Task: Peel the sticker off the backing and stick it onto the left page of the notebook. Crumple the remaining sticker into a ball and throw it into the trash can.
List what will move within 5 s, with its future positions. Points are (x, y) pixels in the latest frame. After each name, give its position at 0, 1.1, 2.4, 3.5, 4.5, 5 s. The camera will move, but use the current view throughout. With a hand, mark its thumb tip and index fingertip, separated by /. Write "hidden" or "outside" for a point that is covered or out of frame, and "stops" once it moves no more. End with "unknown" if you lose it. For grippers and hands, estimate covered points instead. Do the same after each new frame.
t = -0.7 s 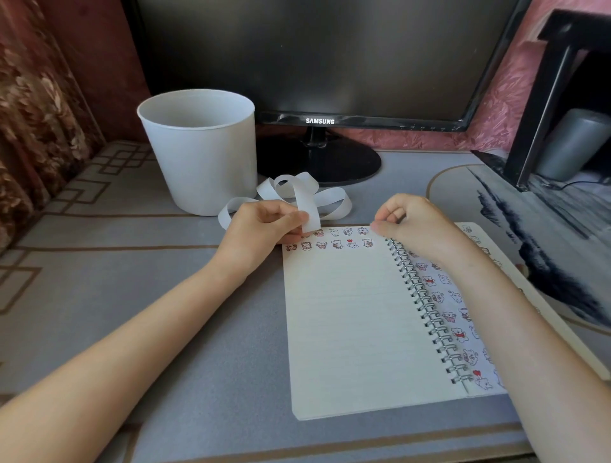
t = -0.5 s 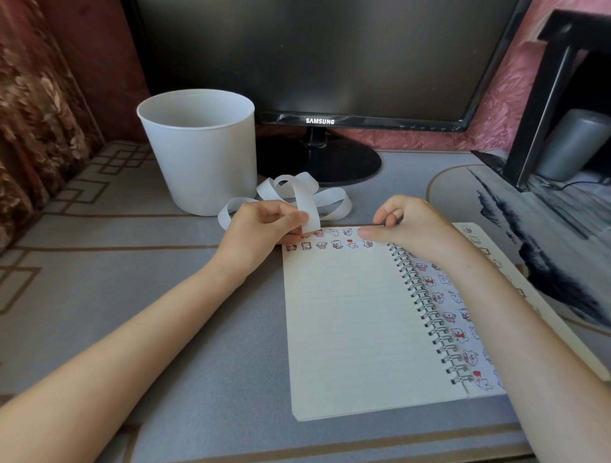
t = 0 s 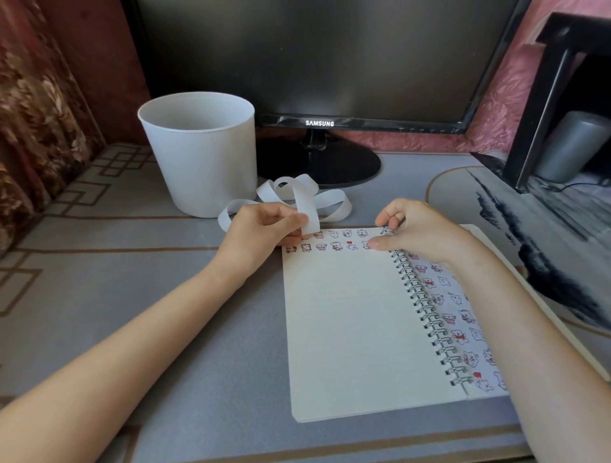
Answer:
white sticker backing strip: (298, 198) (286, 192) (262, 202) (243, 166) (244, 179) (252, 188)
left hand: (303, 217)/(306, 225) (277, 216)/(281, 210) (258, 141)/(266, 143) (224, 119)/(230, 101) (263, 164)/(263, 174) (236, 176)/(254, 157)
right hand: (364, 245)/(374, 226) (282, 207)/(284, 191) (269, 163)/(256, 149) (232, 197)/(217, 172) (258, 171)/(232, 180) (247, 190)/(237, 170)

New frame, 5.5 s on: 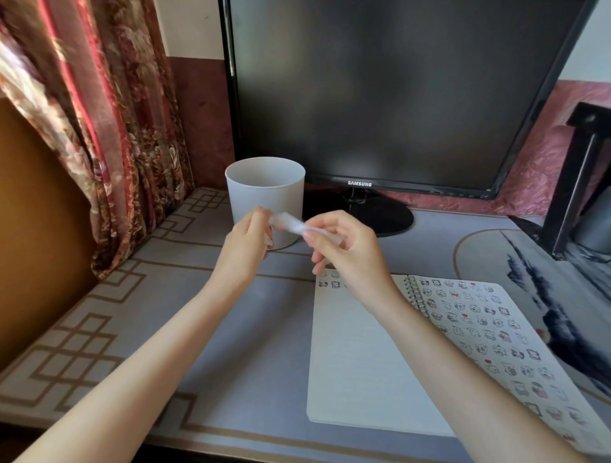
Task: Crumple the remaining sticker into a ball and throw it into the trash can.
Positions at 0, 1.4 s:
left hand: (270, 210)/(283, 228) (282, 125)/(273, 164)
right hand: (305, 234)/(306, 227) (311, 233)/(292, 230)

